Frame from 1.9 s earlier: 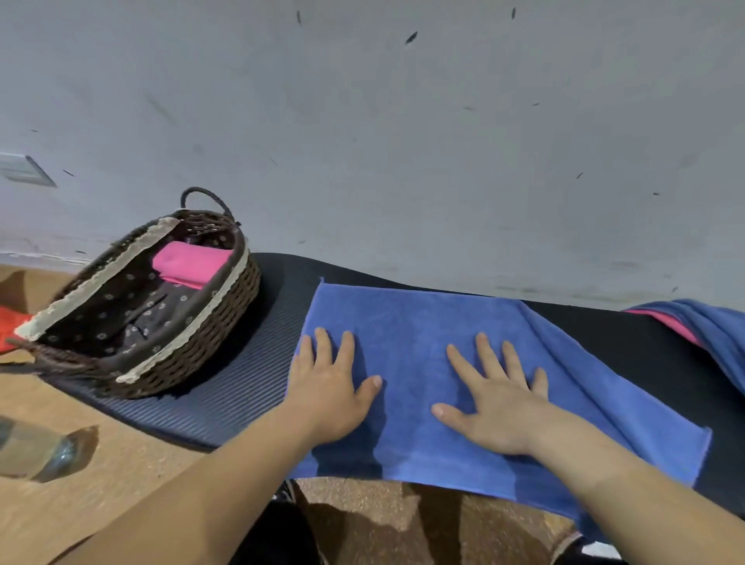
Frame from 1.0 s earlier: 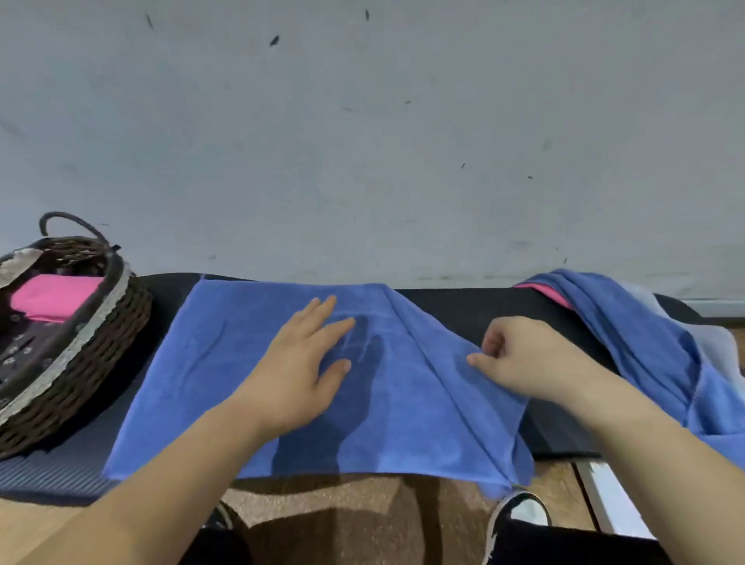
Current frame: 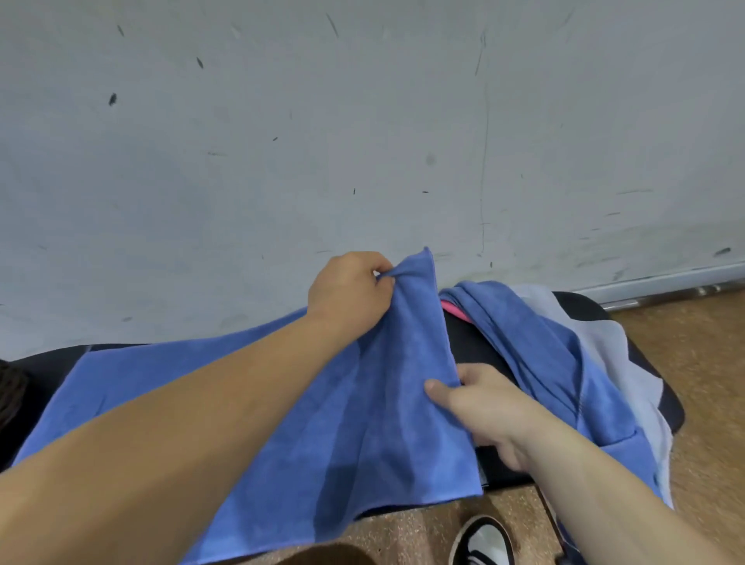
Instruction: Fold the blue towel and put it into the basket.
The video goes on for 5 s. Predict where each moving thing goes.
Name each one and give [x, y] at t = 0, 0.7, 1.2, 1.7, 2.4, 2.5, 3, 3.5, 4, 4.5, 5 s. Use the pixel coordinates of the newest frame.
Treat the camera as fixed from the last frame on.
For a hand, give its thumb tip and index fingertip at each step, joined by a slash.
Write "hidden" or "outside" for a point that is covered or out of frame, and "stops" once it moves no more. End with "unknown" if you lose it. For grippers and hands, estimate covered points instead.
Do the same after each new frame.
blue towel: [285, 425] [283, 414] [306, 412] [289, 460] [232, 430] [231, 426] [220, 430] [216, 440] [197, 466] [235, 454] [230, 455]
left hand: [381, 276]/[393, 280] [446, 337]/[417, 339] [455, 309]/[454, 317] [345, 285]/[334, 300] [138, 364]/[135, 374] [146, 376]/[138, 383] [133, 354]/[131, 357] [88, 491]/[60, 501] outside [142, 370]/[149, 363] [128, 364]/[138, 355]
right hand: [425, 382]/[418, 390] [464, 403]/[482, 409] [504, 352]/[511, 371] [366, 381]/[377, 400] [83, 466]/[109, 475] [83, 468]/[113, 474] [62, 464]/[75, 477] [125, 462]/[141, 456] [189, 556]/[194, 446] [252, 403]/[270, 355] [257, 404]/[273, 350]

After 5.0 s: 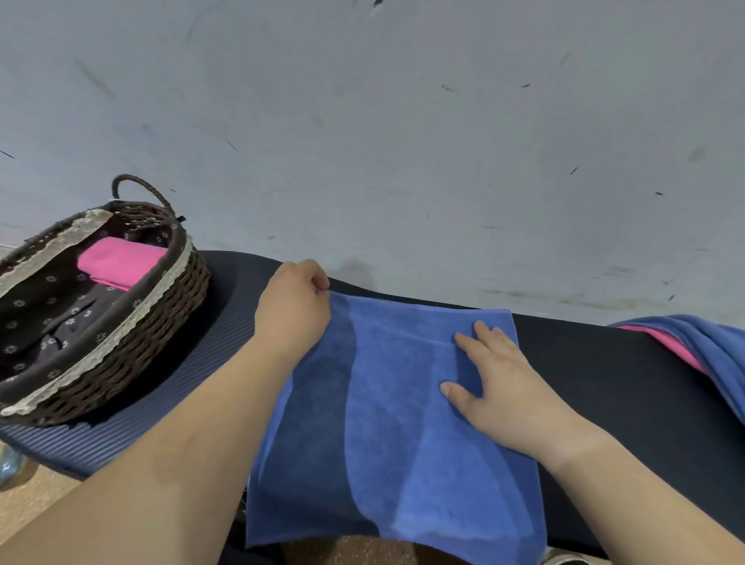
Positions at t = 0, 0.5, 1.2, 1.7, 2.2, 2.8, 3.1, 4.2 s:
blue towel: [402, 419] [399, 410] [422, 422] [447, 401] [463, 423] [444, 397] [438, 397] [468, 492]
left hand: [313, 291]/[324, 285] [300, 291]/[306, 270] [400, 443]/[358, 385] [431, 369]/[406, 319] [457, 479]/[457, 397] [409, 458]/[381, 445] [367, 506]/[360, 473] [287, 483]/[297, 491]
right hand: [444, 379]/[459, 325] [439, 359]/[456, 316] [457, 361]/[477, 321] [507, 411]/[557, 364] [485, 445]/[491, 385] [451, 448]/[467, 374] [454, 465]/[470, 421] outside

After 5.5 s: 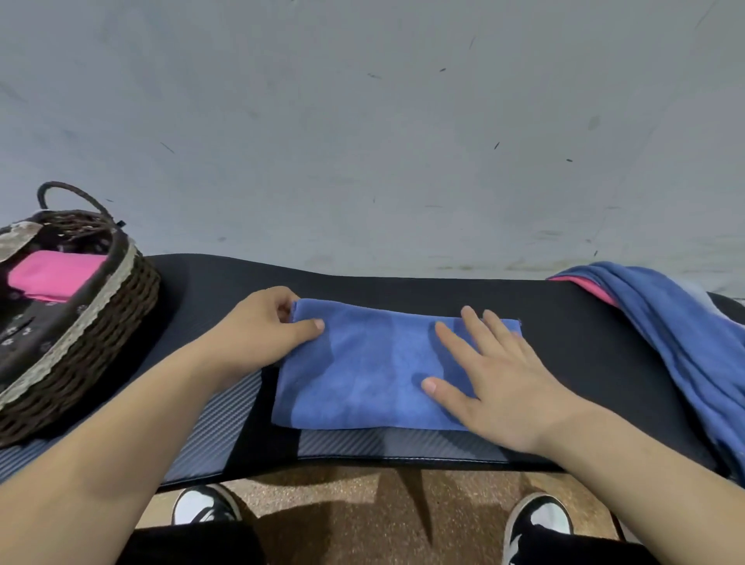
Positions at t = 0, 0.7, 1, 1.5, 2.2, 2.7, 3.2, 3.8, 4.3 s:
blue towel: [398, 367] [438, 374] [458, 381] [459, 371] [454, 369] [425, 363] [432, 358] [447, 366] [437, 373]
left hand: [318, 324]/[304, 325] [408, 300]/[391, 301] [479, 319]/[461, 318] [444, 356]/[450, 309] [420, 345]/[399, 301] [393, 339]/[381, 336] [439, 342]/[428, 324] [455, 382]/[462, 339] [437, 399]/[409, 368]
right hand: [429, 381]/[439, 322] [470, 330]/[477, 349] [495, 330]/[487, 357] [480, 330]/[490, 340] [472, 396]/[471, 318] [443, 413]/[442, 324] [424, 407]/[433, 317] [471, 341]/[462, 293] [461, 369]/[449, 296]

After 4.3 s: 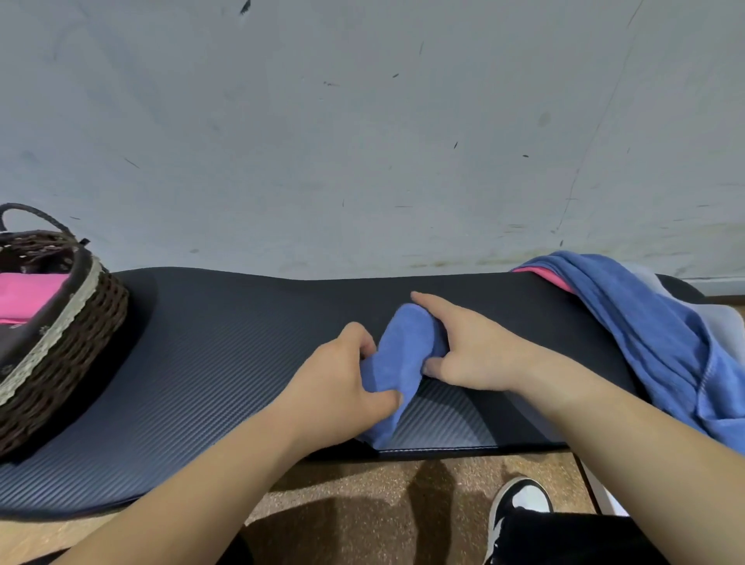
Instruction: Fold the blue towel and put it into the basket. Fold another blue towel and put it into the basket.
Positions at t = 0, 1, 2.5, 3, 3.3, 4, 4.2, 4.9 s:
blue towel: [398, 367] outside [3, 339] outside stops
blue towel: [666, 344] [666, 344] [666, 344] [666, 344] [666, 344] [700, 382] [709, 391] outside
left hand: [400, 392]/[372, 365] outside [44, 331]/[65, 307] [69, 312]/[107, 303] [288, 339]/[307, 331] [573, 373]/[575, 345] [575, 379]/[580, 352] [620, 290]/[675, 270]
right hand: [424, 362]/[412, 293] [92, 392]/[112, 342] outside/[8, 300] [82, 292]/[95, 292] [286, 341]/[308, 319] [672, 333]/[677, 321] [693, 328]/[683, 323] [696, 259]/[666, 269]

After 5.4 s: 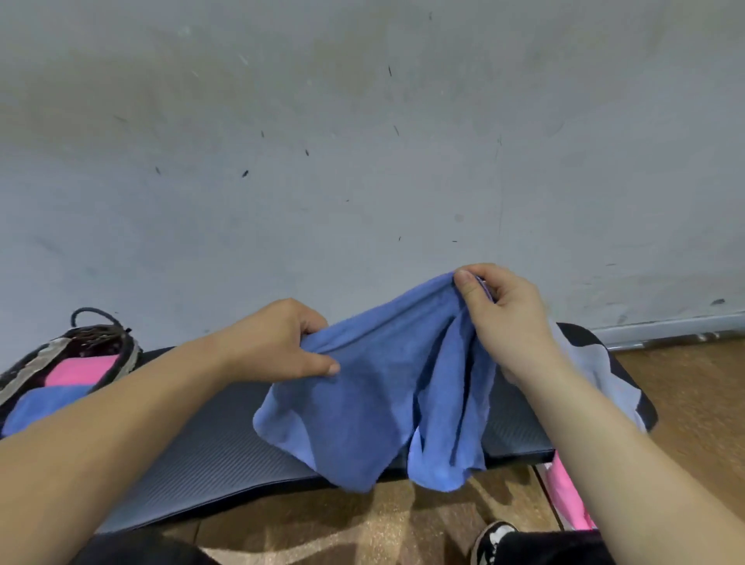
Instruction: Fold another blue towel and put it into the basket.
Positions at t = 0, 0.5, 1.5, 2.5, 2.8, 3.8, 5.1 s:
blue towel: [390, 390] [322, 422] [316, 420] [323, 416] [309, 415] [336, 417] [363, 386]
left hand: [336, 368]/[309, 361] [248, 391]/[220, 385] [207, 376]/[194, 379] [276, 427]/[255, 390] [266, 426]/[254, 389] [359, 376]/[354, 347] [460, 364]/[451, 339]
right hand: [463, 274]/[450, 283] [401, 302]/[394, 315] [388, 329]/[382, 331] [312, 403]/[328, 367] [293, 422]/[324, 374] [423, 362]/[437, 358] [488, 412]/[502, 417]

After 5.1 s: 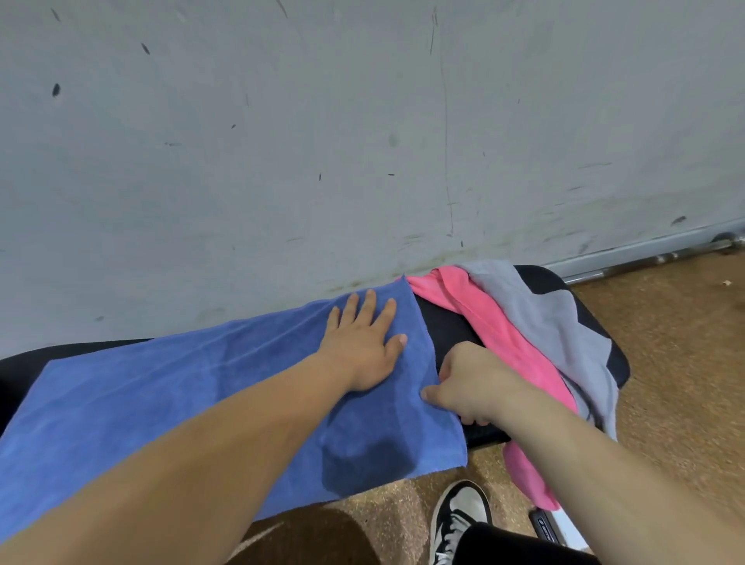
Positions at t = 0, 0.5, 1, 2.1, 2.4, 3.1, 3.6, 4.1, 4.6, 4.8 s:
blue towel: [250, 396] [262, 388] [313, 423] [217, 409] [185, 435] [184, 437] [182, 437] [228, 419] [244, 410] [259, 402]
left hand: [399, 333]/[389, 301] [403, 303]/[402, 305] [372, 263]/[369, 277] [77, 372]/[79, 380] [91, 431]/[76, 441] [72, 494]/[57, 466] [90, 470]/[84, 426] [188, 415]/[173, 369] [264, 454]/[248, 391] [238, 432]/[252, 371]
right hand: [431, 393]/[449, 399] [434, 332]/[444, 334] [393, 337]/[412, 350] [30, 460]/[40, 465] [156, 421]/[192, 380] [192, 460]/[215, 381] [203, 424]/[227, 357] [236, 434]/[281, 362] [284, 419]/[295, 357] [292, 422]/[318, 356]

